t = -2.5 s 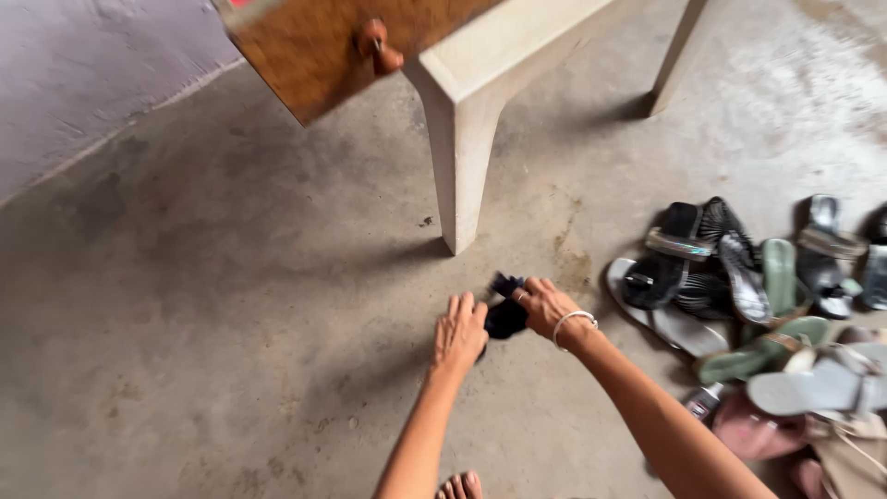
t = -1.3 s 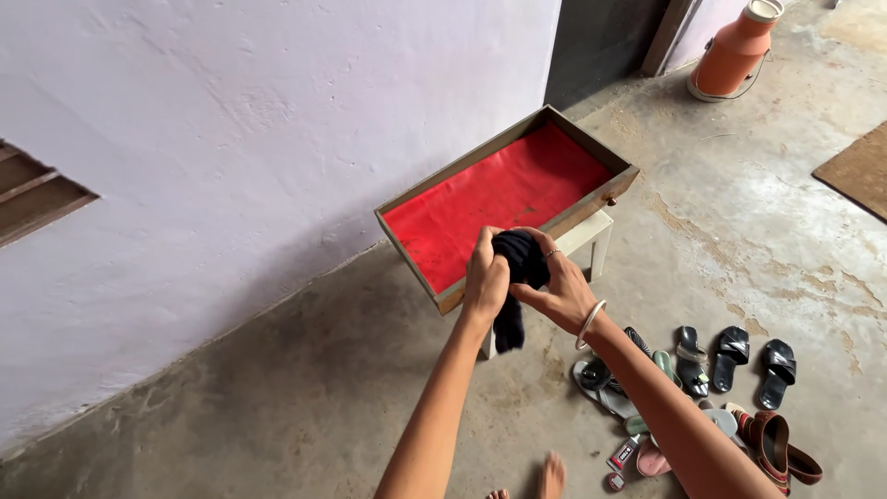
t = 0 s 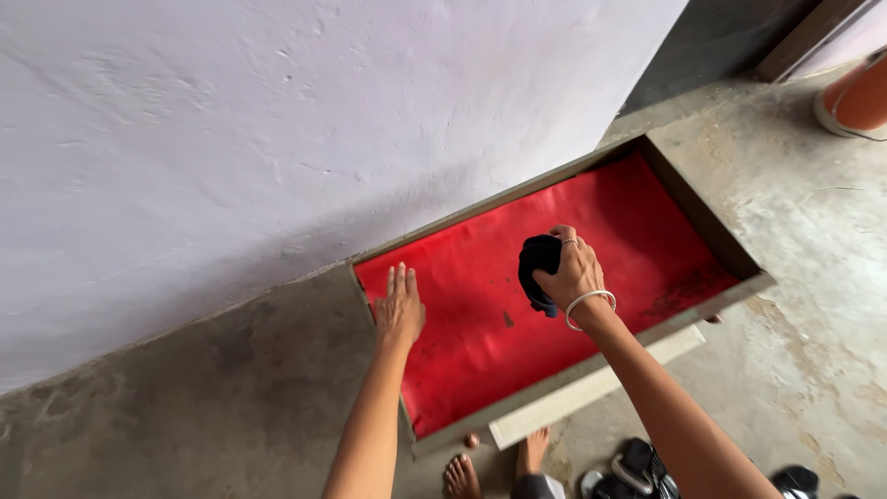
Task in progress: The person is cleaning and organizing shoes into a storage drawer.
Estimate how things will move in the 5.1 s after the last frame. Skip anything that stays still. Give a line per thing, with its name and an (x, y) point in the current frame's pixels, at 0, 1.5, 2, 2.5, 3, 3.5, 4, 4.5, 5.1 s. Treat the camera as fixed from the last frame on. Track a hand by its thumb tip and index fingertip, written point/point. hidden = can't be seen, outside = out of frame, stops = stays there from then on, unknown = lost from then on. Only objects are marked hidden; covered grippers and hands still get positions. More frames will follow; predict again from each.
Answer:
dark navy cloth: (542, 272) (510, 247) (658, 283) (508, 271) (503, 245) (427, 304) (504, 337) (571, 302) (461, 366)
left hand: (413, 304)/(406, 269) (451, 275)/(443, 248) (454, 278)/(446, 251) (447, 277)/(436, 250) (399, 303)/(397, 284) (381, 343)/(371, 316) (437, 374)/(420, 356) (412, 363)/(412, 361) (412, 352)/(407, 339)
right hand: (538, 272)/(556, 233) (498, 265)/(477, 245) (636, 277)/(661, 252) (506, 270)/(493, 248) (479, 247)/(481, 213) (414, 329)/(389, 324) (501, 369)/(494, 375) (556, 302)/(557, 283) (449, 390)/(435, 389)

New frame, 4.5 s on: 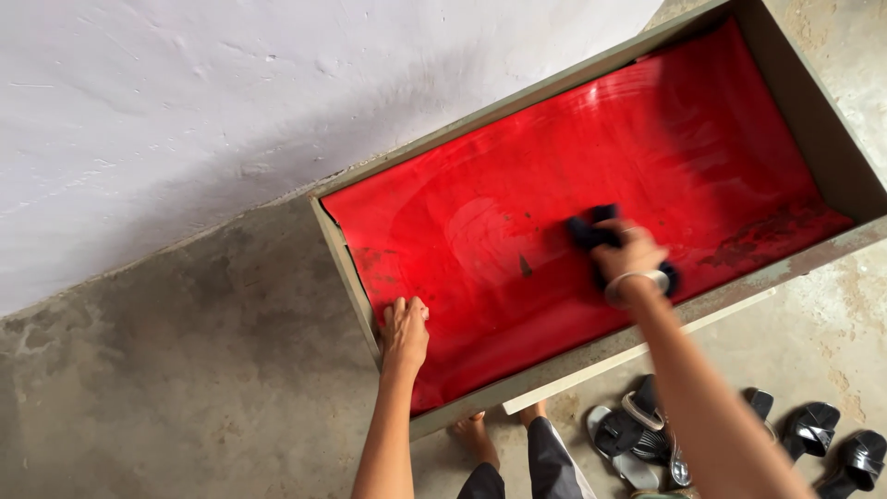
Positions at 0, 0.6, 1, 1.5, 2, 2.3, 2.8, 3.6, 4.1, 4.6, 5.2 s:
dark navy cloth: (617, 252) (478, 325) (624, 262) (520, 237) (603, 137) (693, 153) (571, 140) (688, 192) (530, 224) (583, 210) outside
left hand: (419, 318)/(420, 315) (420, 308)/(414, 292) (434, 319)/(415, 287) (448, 243)/(450, 199) (477, 220)/(439, 179) (475, 220)/(438, 180) (504, 208)/(472, 163) (516, 219)/(486, 165) (484, 241)/(467, 192) (439, 147)/(454, 143) (682, 274)/(701, 260)
right hand: (597, 251)/(602, 227) (463, 353)/(447, 350) (616, 275)/(595, 274) (494, 258)/(480, 230) (613, 129)/(597, 113) (709, 154)/(720, 132) (566, 164)/(562, 126) (688, 209)/(695, 182) (529, 253)/(542, 212) (613, 209)/(585, 204) outside

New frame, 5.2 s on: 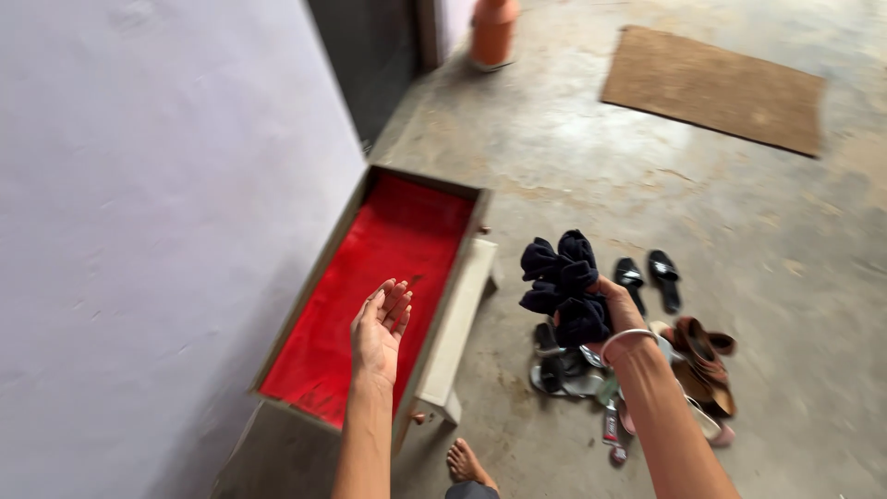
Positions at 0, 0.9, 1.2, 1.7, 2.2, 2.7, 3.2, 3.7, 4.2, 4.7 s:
dark navy cloth: (565, 287) outside outside outside outside outside outside outside outside outside
left hand: (381, 292)/(390, 282) (768, 321)/(771, 312) (854, 334)/(857, 329) outside outside outside outside outside outside outside
right hand: (584, 278)/(571, 284) outside outside outside outside outside outside outside outside outside

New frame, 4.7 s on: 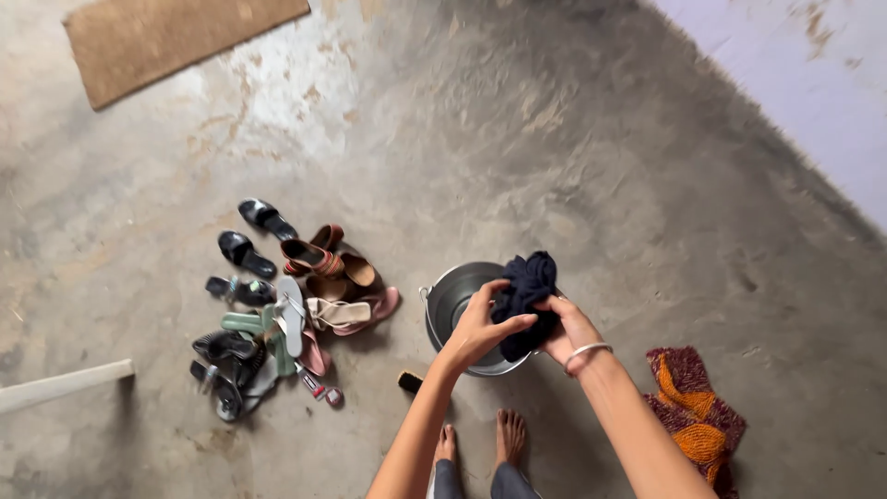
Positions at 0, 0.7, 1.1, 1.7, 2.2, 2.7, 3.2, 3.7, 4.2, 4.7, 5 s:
dark navy cloth: (525, 302) (461, 285) (455, 288) (452, 293) (454, 306) (465, 301) (468, 293) (466, 307) stops
left hand: (530, 321)/(504, 281) (435, 268)/(433, 258) (445, 285)/(445, 272) (435, 312)/(448, 287) (443, 311)/(445, 295) (455, 280)/(467, 283) (443, 282)/(448, 282) (467, 331)/(461, 302) (452, 315)/(463, 295) (454, 318)/(455, 293) (467, 331)/(458, 286)
right hand: (541, 298)/(528, 282) (491, 287)/(501, 284) (460, 293)/(462, 286) (466, 315)/(455, 292) (464, 325)/(455, 297) (452, 319)/(461, 301) (483, 301)/(492, 289) (479, 311)/(472, 303) (480, 301)/(481, 283) (479, 296)/(477, 279) (477, 307)/(477, 293)

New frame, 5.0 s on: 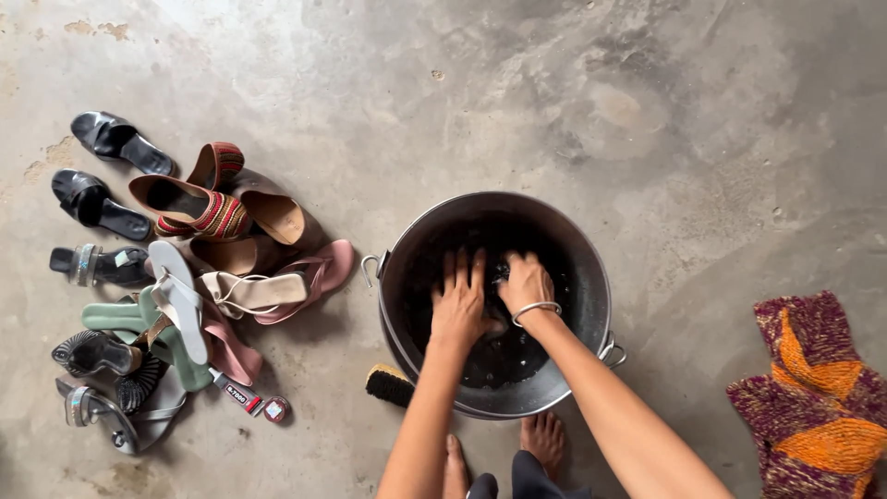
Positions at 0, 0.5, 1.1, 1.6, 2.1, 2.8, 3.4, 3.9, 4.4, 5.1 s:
dark navy cloth: (495, 280) (484, 275) (478, 291) (478, 288) (507, 304) (488, 308) (494, 309) (498, 326) (473, 295) (471, 299)
left hand: (497, 331)/(478, 250) (463, 293)/(457, 248) (455, 299)/(456, 277) (486, 324)/(471, 284) (441, 335)/(464, 271) (470, 321)/(470, 296) (471, 293)/(468, 266) (453, 373)/(501, 339) (444, 284)/(444, 279) (457, 316)/(453, 286)
right hand: (511, 282)/(510, 257) (514, 255)/(493, 241) (502, 294)/(487, 275) (494, 268)/(469, 314) (494, 300)/(488, 308) (492, 326)/(502, 297) (483, 311)/(471, 306) (492, 332)/(495, 337) (469, 332)/(482, 327) (481, 314)/(478, 277)

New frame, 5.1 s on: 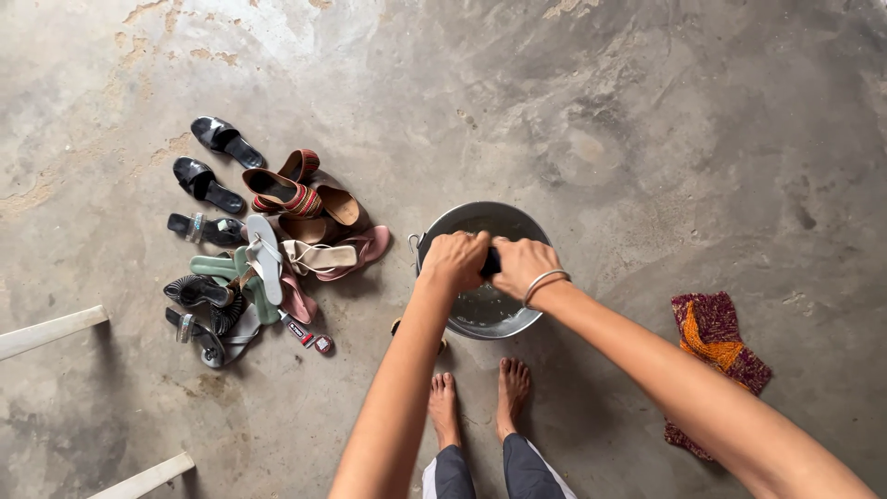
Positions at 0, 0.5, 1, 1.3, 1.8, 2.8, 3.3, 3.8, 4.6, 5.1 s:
dark navy cloth: (491, 259) (529, 271) (520, 299) (492, 264) (490, 258) (529, 267) (496, 263) (490, 267) (549, 281) (440, 368)
left hand: (478, 274)/(476, 249) (510, 258)/(553, 242) (487, 263)/(495, 244) (471, 250)/(468, 250) (477, 271)/(474, 268) (488, 262)/(523, 222) (487, 253)/(477, 256) (481, 282)/(475, 273) (397, 313)/(391, 299) (191, 469)/(165, 458)
right hand: (499, 271)/(497, 241) (526, 288)/(521, 290) (483, 308)/(485, 312) (488, 300)/(501, 282) (508, 264)/(511, 238) (507, 271)/(502, 274) (487, 291)/(502, 272) (503, 265)/(506, 248) (533, 308)/(547, 290) (423, 385)/(442, 361)

